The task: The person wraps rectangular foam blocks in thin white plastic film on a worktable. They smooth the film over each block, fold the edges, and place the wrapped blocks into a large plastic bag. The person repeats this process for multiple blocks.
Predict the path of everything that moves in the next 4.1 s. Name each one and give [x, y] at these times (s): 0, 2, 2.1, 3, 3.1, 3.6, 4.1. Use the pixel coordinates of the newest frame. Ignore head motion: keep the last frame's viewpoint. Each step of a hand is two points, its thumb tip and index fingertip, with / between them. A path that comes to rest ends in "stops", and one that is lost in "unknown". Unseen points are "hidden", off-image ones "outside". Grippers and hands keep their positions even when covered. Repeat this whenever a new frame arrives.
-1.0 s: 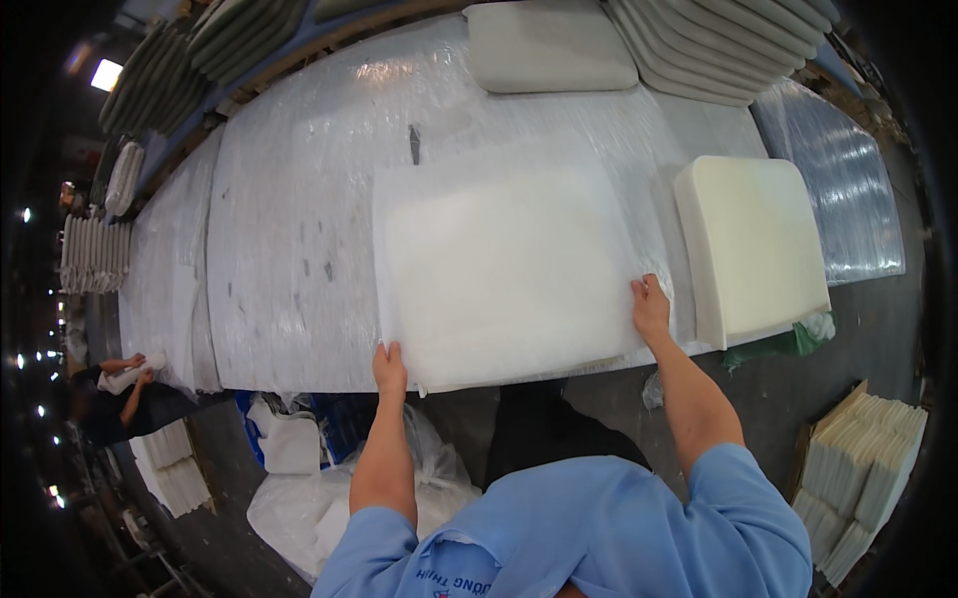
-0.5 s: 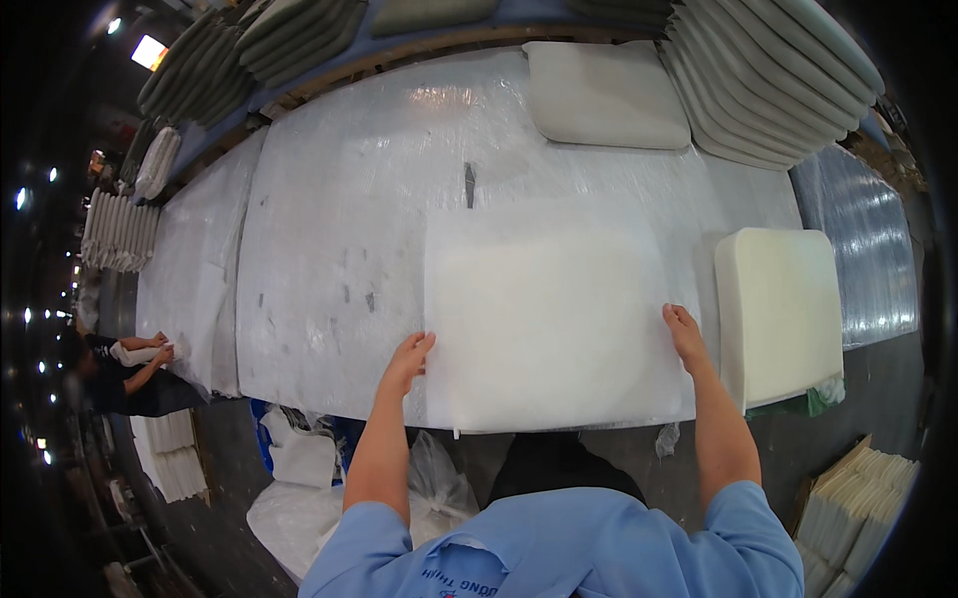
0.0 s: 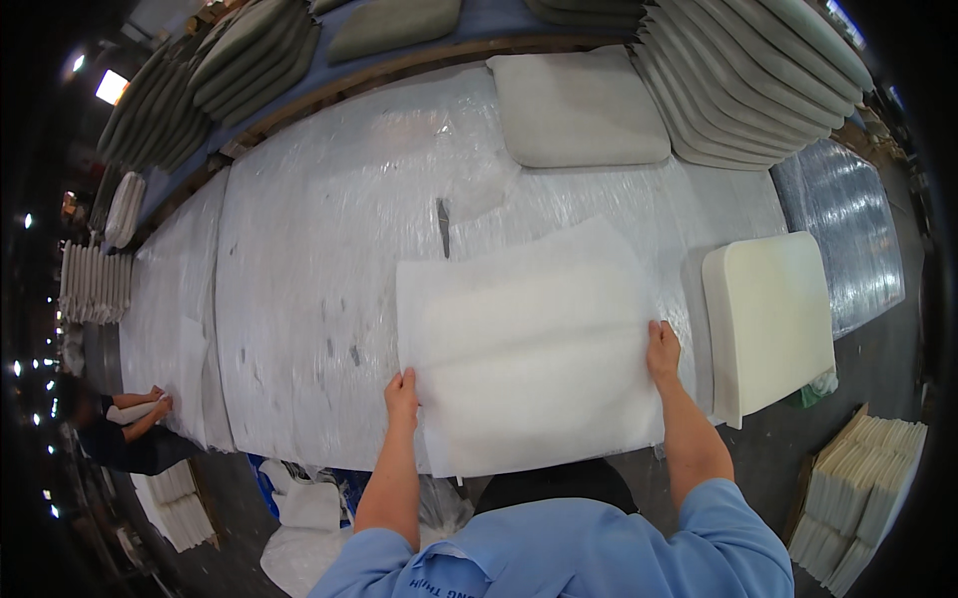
left hand: [413, 363]/[416, 370] [409, 324]/[417, 339] [410, 324]/[417, 339] [398, 328]/[409, 340] [399, 337]/[413, 349] [405, 349]/[414, 367] [426, 399]/[436, 406]
right hand: [651, 319]/[654, 334] [639, 268]/[643, 291] [638, 269]/[643, 292] [649, 271]/[649, 285] [652, 279]/[648, 295] [647, 304]/[649, 320] [647, 354]/[652, 357]

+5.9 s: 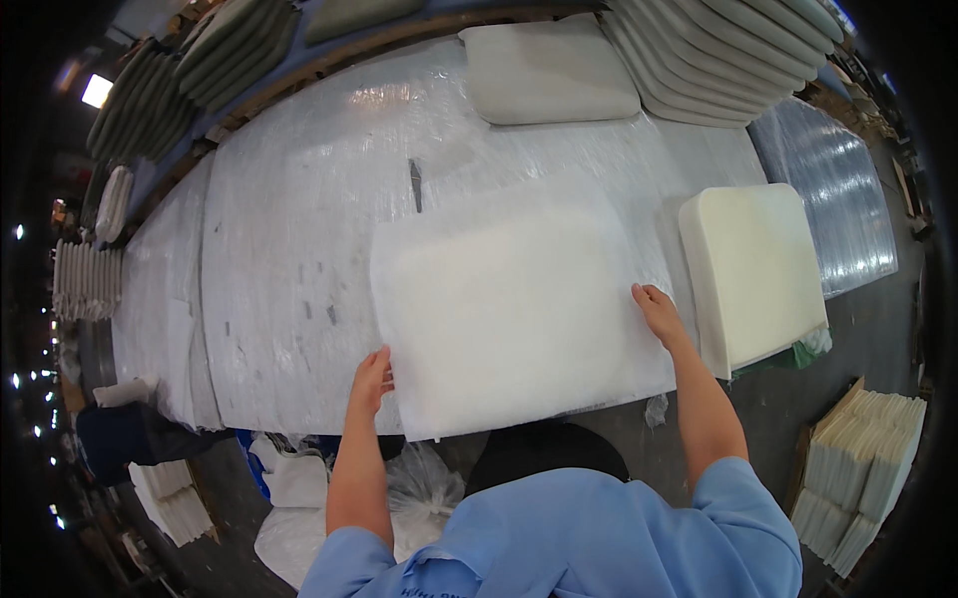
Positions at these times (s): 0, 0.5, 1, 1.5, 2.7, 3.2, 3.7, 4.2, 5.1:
left hand: [390, 346]/[397, 354] [395, 321]/[401, 327] [379, 230]/[396, 250] [385, 226]/[390, 240] [368, 246]/[384, 256] [372, 276]/[381, 286] [380, 297]/[396, 305] [386, 317]/[397, 326] [406, 389]/[405, 384]
right hand: [634, 286]/[638, 300] [635, 279]/[638, 296] [609, 189]/[620, 215] [587, 178]/[602, 190] [607, 183]/[608, 199] [620, 202]/[628, 221] [623, 223]/[624, 242] [636, 251]/[637, 269] [645, 330]/[650, 341]

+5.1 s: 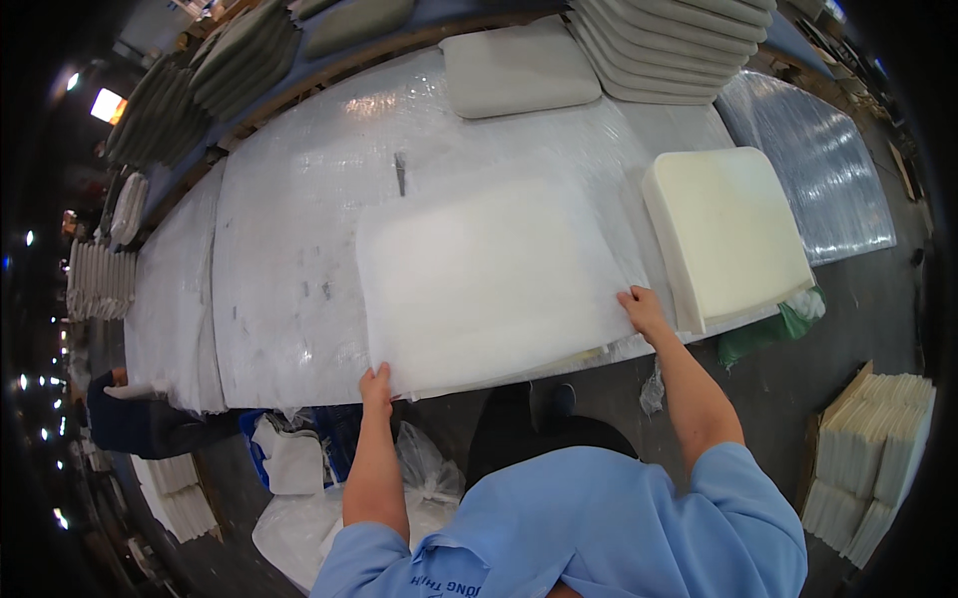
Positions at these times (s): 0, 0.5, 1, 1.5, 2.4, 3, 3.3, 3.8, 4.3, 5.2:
left hand: [390, 355]/[391, 353] [391, 333]/[395, 339] [394, 334]/[396, 344] [381, 350]/[380, 346] [402, 348]/[416, 350] [392, 346]/[414, 343] [387, 350]/[406, 347] [402, 352]/[404, 361] [373, 275]/[385, 284] [348, 292]/[360, 298]
right hand: [615, 296]/[622, 307] [604, 283]/[619, 292] [606, 285]/[615, 296] [626, 277]/[630, 270] [592, 293]/[588, 308] [592, 290]/[577, 306] [605, 288]/[590, 307] [592, 297]/[600, 302] [585, 220]/[582, 233] [606, 224]/[611, 224]

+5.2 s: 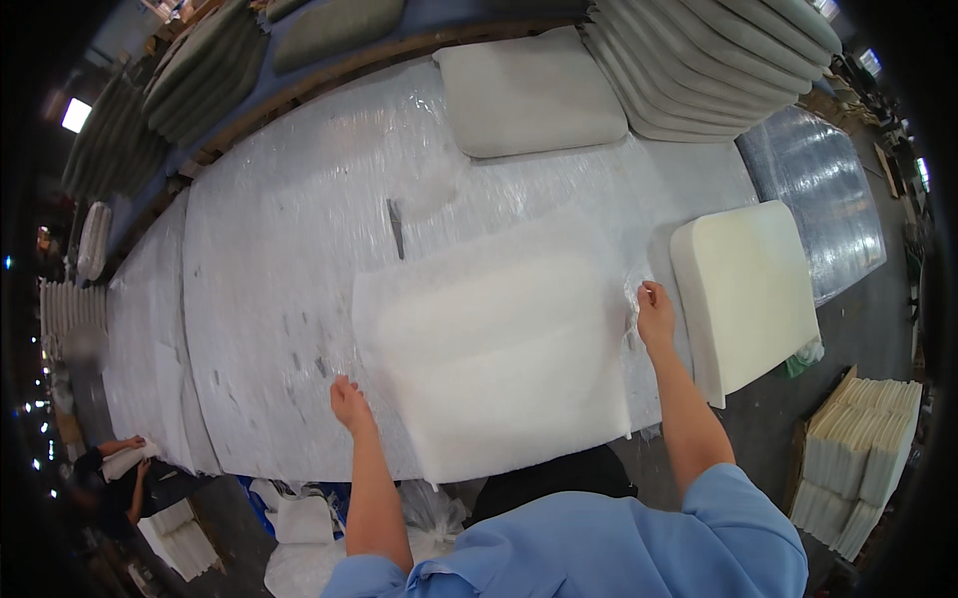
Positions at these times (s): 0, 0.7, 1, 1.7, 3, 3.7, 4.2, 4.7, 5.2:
left hand: [345, 370]/[359, 373] [384, 365]/[408, 360] [389, 363]/[399, 382] [355, 321]/[359, 333] [365, 333]/[393, 332] [374, 389]/[396, 397] [393, 437]/[415, 441] [411, 452]/[431, 460] [384, 368]/[402, 378]
right hand: [633, 289]/[635, 286] [603, 296]/[598, 323] [601, 284]/[610, 307] [594, 239]/[605, 253] [594, 253]/[577, 276] [619, 311]/[608, 331] [641, 354]/[629, 372] [637, 379]/[623, 395] [603, 310]/[597, 322]

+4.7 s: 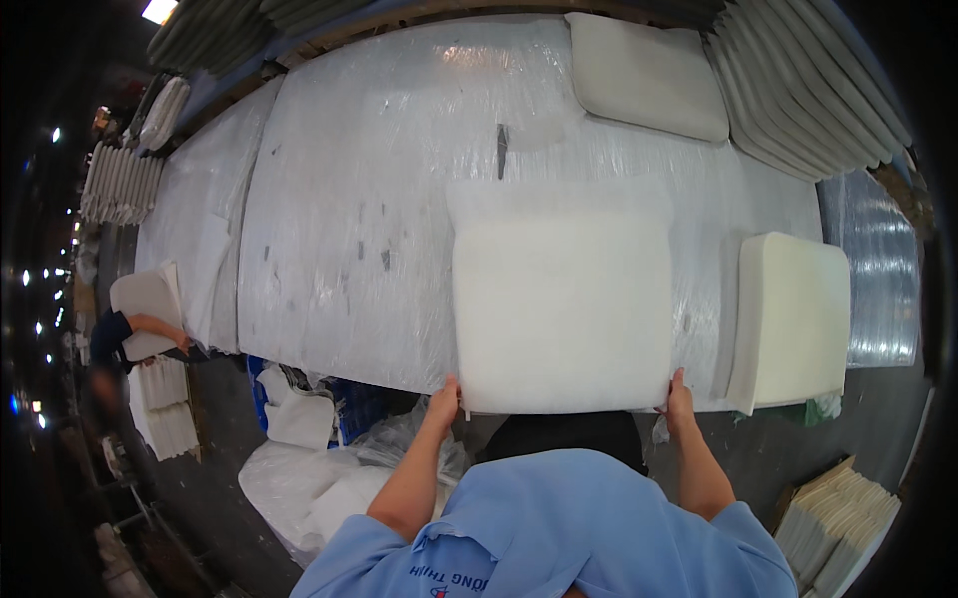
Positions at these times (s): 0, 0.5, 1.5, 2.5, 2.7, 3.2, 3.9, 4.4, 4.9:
foam block covered in thin white sheet: [563, 306] [563, 308] [498, 302] [466, 378] [492, 366] [513, 330] [505, 326] [530, 339] [472, 340]
left hand: [450, 366]/[464, 382] [453, 274]/[464, 292] [321, 286]/[351, 270] [498, 416]/[509, 364] [451, 381]/[382, 374] [462, 358]/[394, 328] [358, 292]/[352, 268] [363, 277]/[359, 263] [291, 300]/[253, 295]
right hand: [680, 363]/[660, 378] [671, 284]/[660, 296] [616, 381]/[626, 349] [521, 380]/[489, 370] [498, 363]/[493, 377] [502, 347]/[506, 341] [522, 338]/[523, 338] [579, 368]/[588, 352] [568, 361]/[555, 365]

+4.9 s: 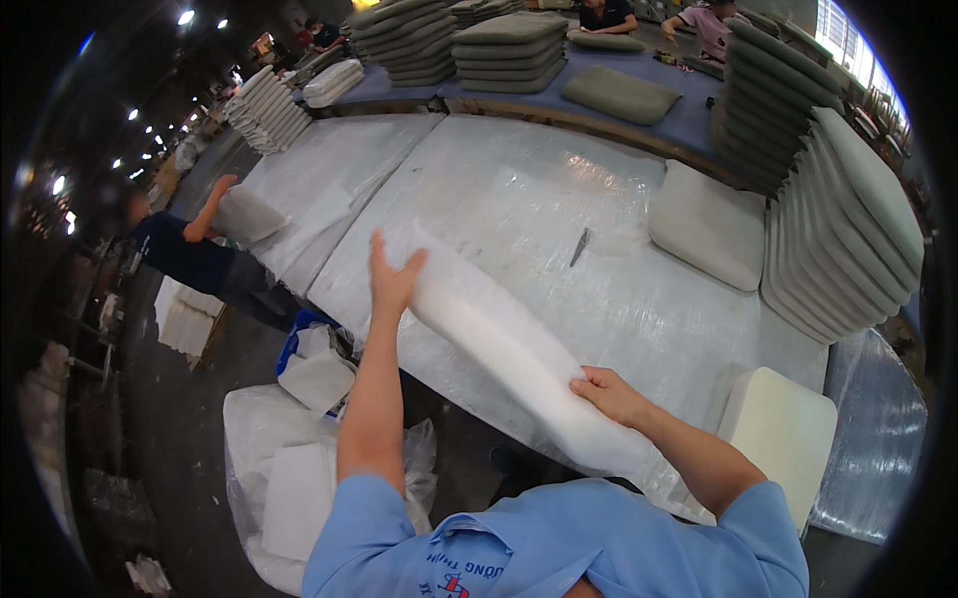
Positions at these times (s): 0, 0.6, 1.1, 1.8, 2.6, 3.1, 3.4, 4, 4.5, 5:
foam block covered in thin white sheet: [512, 351] [532, 366] [532, 356] [525, 367] [536, 366] [522, 364] [514, 379] [517, 392] [507, 383] [503, 387]
left hand: [420, 255]/[393, 240] [530, 369]/[512, 340] [540, 366]/[522, 339] [532, 360]/[516, 334] [578, 414]/[570, 385] [564, 415]/[542, 373] [550, 409]/[488, 378] [537, 418]/[481, 385] [534, 415]/[477, 381] [496, 388]/[444, 360]
right hand: [571, 382]/[561, 387] [520, 312]/[518, 332] [462, 285]/[470, 290] [551, 369]/[548, 378] [588, 382]/[592, 396] [558, 375]/[557, 392] [544, 394]/[555, 406] [568, 374]/[574, 384] [505, 374]/[517, 390] [523, 367]/[532, 381]

